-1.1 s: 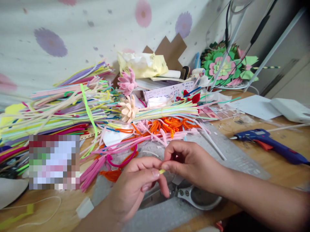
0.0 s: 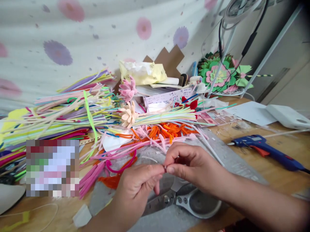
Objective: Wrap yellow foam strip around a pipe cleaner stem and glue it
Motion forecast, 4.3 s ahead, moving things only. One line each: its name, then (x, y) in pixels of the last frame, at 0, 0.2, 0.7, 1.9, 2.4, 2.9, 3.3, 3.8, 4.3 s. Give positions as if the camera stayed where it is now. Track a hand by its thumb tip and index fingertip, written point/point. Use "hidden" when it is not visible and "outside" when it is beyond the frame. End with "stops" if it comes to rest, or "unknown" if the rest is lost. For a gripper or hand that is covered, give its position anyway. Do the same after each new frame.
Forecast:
yellow foam strip: (164, 168) (163, 167) (158, 165) (157, 168) (158, 172) (156, 176) (159, 174) (160, 167) (161, 170)
left hand: (160, 173)/(170, 176) (160, 173)/(170, 182) (154, 163)/(159, 165) (155, 163)/(159, 167) (157, 168)/(156, 185) (157, 167)/(162, 175) (159, 170)/(158, 187) (155, 167)/(159, 172) (157, 168)/(159, 165)
right hand: (165, 167)/(169, 170) (167, 166)/(169, 173) (169, 154)/(174, 168) (169, 162)/(164, 163) (163, 171)/(161, 176) (170, 160)/(169, 162) (163, 172)/(163, 180) (167, 161)/(162, 162) (163, 169)/(163, 172)

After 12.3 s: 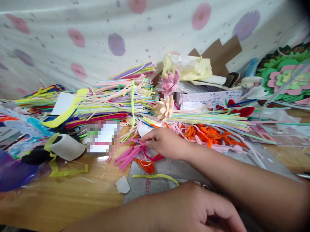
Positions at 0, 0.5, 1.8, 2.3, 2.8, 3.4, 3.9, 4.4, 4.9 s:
yellow foam strip: hidden (200, 160) (206, 164) (203, 158) (202, 163) (197, 157) (199, 160) stops
blue hot glue gun: (305, 176) (305, 176) (305, 176) outside outside (292, 191) (287, 191) (285, 191) (282, 194)
right hand: (149, 144)/(139, 146) (210, 168)/(201, 163) (268, 169)/(259, 171) outside unknown

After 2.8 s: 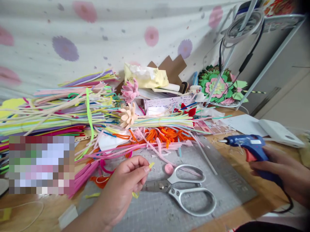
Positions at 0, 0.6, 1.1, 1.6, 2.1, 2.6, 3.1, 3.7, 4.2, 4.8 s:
yellow foam strip: (151, 166) (147, 162) (148, 164) (149, 165) (149, 164) (148, 161) (149, 161) (148, 160) (141, 153) (136, 151)
blue hot glue gun: (235, 161) (199, 172) (199, 172) (200, 173) (201, 175) (240, 148) (250, 155) stops
left hand: (149, 166)/(148, 172) (146, 162)/(146, 169) (147, 164)/(150, 164) (146, 164)/(149, 164) (145, 164)/(149, 165) (148, 161)/(148, 165) (151, 160)/(149, 168) (150, 161)/(149, 169) (142, 155)/(139, 165) (140, 152)/(139, 158)

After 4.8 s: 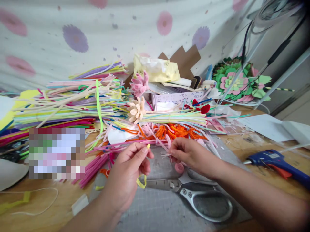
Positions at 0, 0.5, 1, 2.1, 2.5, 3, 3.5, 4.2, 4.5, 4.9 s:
yellow foam strip: (148, 148) (163, 161) (162, 160) (162, 160) (164, 163) (165, 166) (168, 171) (167, 171) (169, 172) (170, 173)
thin white stem: (166, 155) (174, 156) (179, 151) (170, 162) (170, 165) (172, 173) (174, 182) hidden hidden hidden
left hand: (152, 148)/(151, 154) (164, 160)/(167, 164) (161, 159)/(162, 166) (162, 161)/(163, 169) (164, 163)/(163, 172) (166, 166)/(163, 176) (167, 171)/(165, 180) (166, 170)/(165, 179) (168, 173)/(166, 181) (168, 174)/(169, 182)
right hand: (171, 151)/(172, 157) (170, 155)/(176, 148) (185, 151)/(182, 151) (171, 163)/(173, 169) (169, 166)/(171, 171) (171, 168)/(167, 165) (170, 167)/(172, 175) (168, 175)/(170, 176) (170, 174)/(171, 175) (175, 173)/(171, 176)

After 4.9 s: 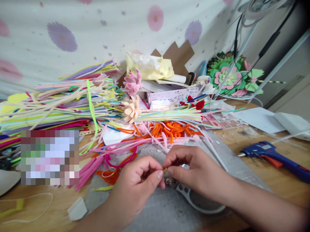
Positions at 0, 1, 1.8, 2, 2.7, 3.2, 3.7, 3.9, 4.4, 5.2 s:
left hand: (163, 172)/(163, 180) (163, 172)/(164, 177) (161, 170)/(162, 177) (161, 170)/(161, 177) (161, 173)/(162, 180) (163, 173)/(164, 180) (162, 173)/(162, 179) (161, 169)/(160, 176) (161, 172)/(161, 178) (160, 166)/(158, 176)
right hand: (169, 170)/(166, 173) (167, 169)/(168, 172) (168, 163)/(165, 172) (165, 166)/(161, 175) (164, 171)/(167, 174) (159, 180)/(170, 174) (165, 191)/(170, 171) (167, 167)/(166, 165) (164, 171)/(166, 173) (185, 157)/(186, 166)

